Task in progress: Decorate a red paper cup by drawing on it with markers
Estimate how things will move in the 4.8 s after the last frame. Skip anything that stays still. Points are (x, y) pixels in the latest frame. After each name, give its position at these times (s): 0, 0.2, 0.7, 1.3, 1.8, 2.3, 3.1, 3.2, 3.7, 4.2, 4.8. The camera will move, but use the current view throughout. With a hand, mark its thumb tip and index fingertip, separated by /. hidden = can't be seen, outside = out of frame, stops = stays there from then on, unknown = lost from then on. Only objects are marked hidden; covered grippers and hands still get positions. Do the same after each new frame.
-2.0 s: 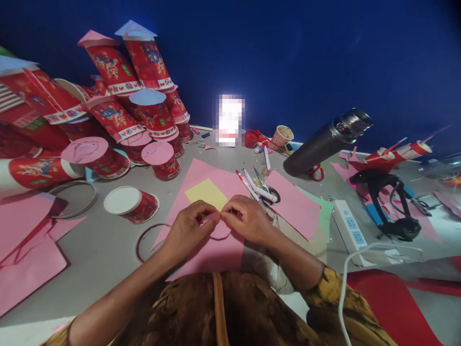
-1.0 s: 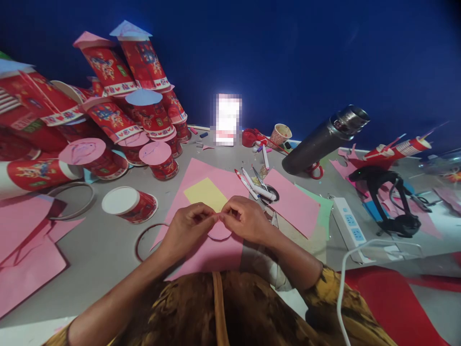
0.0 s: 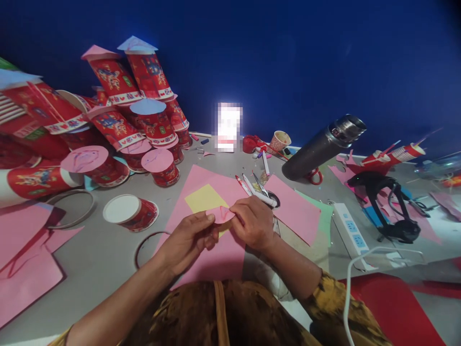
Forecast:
pink paper cone with red scribble: (220, 214) (215, 212) (220, 218) (222, 217) (222, 217) (220, 220) (223, 210) (223, 209) (214, 210) (216, 206) (218, 216)
white glue stick: (264, 199) (264, 199) (264, 199) (264, 199) (264, 199) (264, 199) (264, 199) (264, 199) (260, 196) (248, 196) (226, 204)
left hand: (218, 215)/(218, 226) (219, 217)/(216, 222) (225, 227)/(224, 225) (225, 224)/(225, 230) (226, 226)/(224, 227) (220, 221)/(220, 222) (220, 217)/(209, 196) (218, 211)/(211, 196) (203, 187)/(216, 189) (206, 184)/(215, 187) (226, 200)/(223, 198)
right hand: (233, 211)/(227, 215) (232, 209)/(228, 203) (226, 215)/(234, 222) (227, 214)/(235, 221) (230, 211)/(235, 221) (232, 217)/(235, 223) (227, 216)/(237, 218) (225, 218)/(232, 220) (261, 198)/(263, 196) (247, 195)/(244, 197) (227, 218)/(232, 210)

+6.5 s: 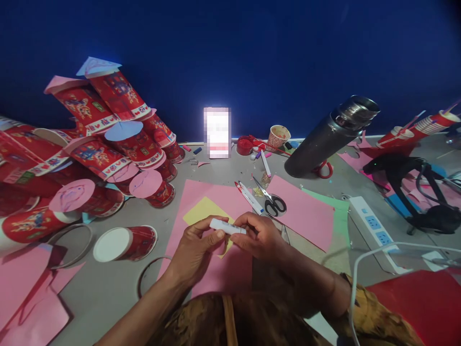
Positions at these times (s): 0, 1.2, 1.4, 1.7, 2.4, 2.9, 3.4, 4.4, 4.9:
pink paper cone with red scribble: (219, 243) (224, 230) (223, 231) (224, 233) (227, 227) (230, 226) (227, 226) (229, 232) (224, 229)
left hand: (227, 233)/(227, 222) (223, 221)/(217, 202) (220, 217)/(213, 200) (219, 216)/(214, 201) (221, 218)/(215, 206) (223, 221)/(215, 207) (221, 219)/(209, 204) (221, 220)/(206, 200) (217, 220)/(205, 200)
right hand: (230, 238)/(232, 232) (228, 226)/(229, 221) (228, 227)/(228, 224) (228, 225)/(230, 225) (230, 227)/(221, 221) (234, 224)/(230, 220) (232, 226)/(229, 222) (232, 226)/(228, 222) (234, 222)/(231, 222)

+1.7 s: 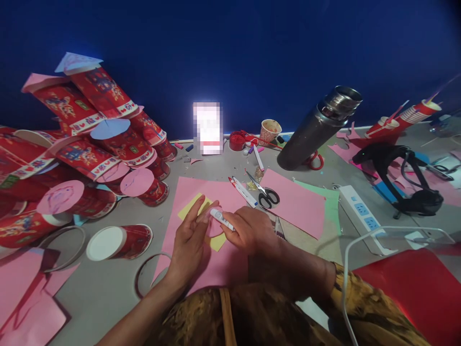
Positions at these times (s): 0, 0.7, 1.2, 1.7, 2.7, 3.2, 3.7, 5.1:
white glue stick: (223, 220) (217, 217) (226, 216) (223, 219) (223, 220) (225, 217) (222, 220) (231, 212)
left hand: (212, 211)/(208, 196) (214, 213)/(210, 202) (217, 215)/(209, 203) (215, 213)/(204, 201) (215, 214)/(200, 197) (210, 214)/(199, 196) (210, 212)/(196, 195) (209, 211)/(194, 197)
right hand: (222, 219)/(224, 219) (224, 221)/(215, 216) (228, 218)/(224, 214) (226, 219)/(222, 216) (226, 220)/(222, 216) (227, 215)/(225, 216) (225, 217)/(223, 219) (232, 212)/(228, 211)

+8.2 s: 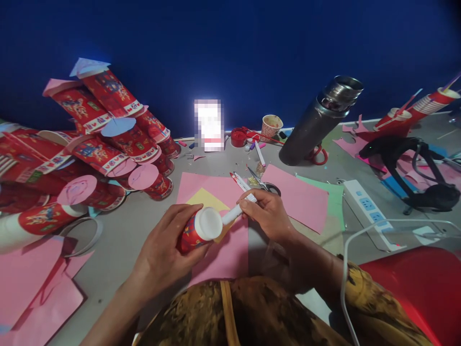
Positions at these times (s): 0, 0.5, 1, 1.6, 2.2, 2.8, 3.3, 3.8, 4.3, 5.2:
pink paper cone with red scribble: (228, 215) (228, 215) (228, 215) (228, 215) (228, 215) (228, 215) (228, 215) (216, 221) (199, 214) (187, 208)
white glue stick: (238, 210) (233, 221) (239, 211) (241, 200) (239, 188) (260, 150) (254, 157) (248, 159) stops
red paper cup with white base: (200, 230) (203, 228) (202, 225) (214, 239) (183, 215) (180, 211) (183, 210) (185, 209) (199, 210) (198, 219)
left hand: (206, 234)/(204, 209) (209, 236)/(209, 213) (210, 232)/(206, 207) (217, 246)/(218, 215) (190, 217)/(178, 200) (190, 213)/(177, 200) (192, 215)/(179, 199) (196, 214)/(180, 197) (203, 221)/(191, 196) (189, 213)/(184, 224)
right hand: (238, 203)/(238, 209) (232, 221)/(230, 220) (238, 209)/(237, 212) (238, 206)/(237, 204) (238, 195)/(231, 197) (257, 156)/(258, 155) (254, 166)/(257, 156) (228, 220)/(226, 221) (219, 200)/(224, 204) (197, 201)/(205, 194)

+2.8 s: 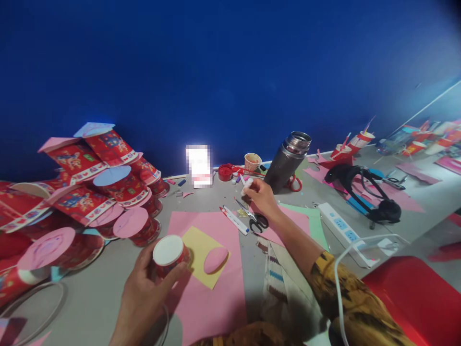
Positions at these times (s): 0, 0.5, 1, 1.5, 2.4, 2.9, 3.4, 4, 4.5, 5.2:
pink paper cone with red scribble: (215, 259) (215, 259) (213, 262) (206, 251) (189, 249) (186, 250) (190, 249) stops
white glue stick: (247, 186) (242, 192) (239, 196) stops
red paper cup with white base: (171, 257) (175, 255) (178, 253) (192, 252) (193, 263) (193, 263) (195, 260) (197, 260) (195, 264) (197, 265)
left hand: (183, 257)/(168, 243) (186, 259)/(171, 242) (190, 257)/(172, 240) (198, 265)/(184, 237) (185, 258)/(178, 271) (183, 256)/(177, 271) (184, 256)/(178, 271) (186, 255)/(187, 239) (187, 256)/(184, 242) (181, 246)/(178, 253)
right hand: (244, 190)/(246, 189) (243, 199)/(245, 189) (223, 259)/(221, 260) (216, 240)/(220, 243) (192, 243)/(198, 233) (192, 253)/(192, 225) (185, 271)/(183, 235) (187, 272)/(184, 232) (192, 265)/(189, 232) (199, 237)/(203, 230)

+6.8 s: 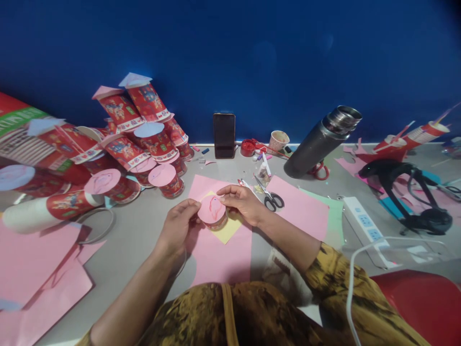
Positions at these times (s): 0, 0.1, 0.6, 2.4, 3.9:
left hand: (206, 205)/(198, 212) (206, 204)/(199, 212) (204, 203)/(203, 195) unknown
right hand: (215, 201)/(218, 195) (215, 201)/(219, 195) (214, 202)/(218, 195) (214, 215)/(216, 191) (221, 209)/(219, 209)

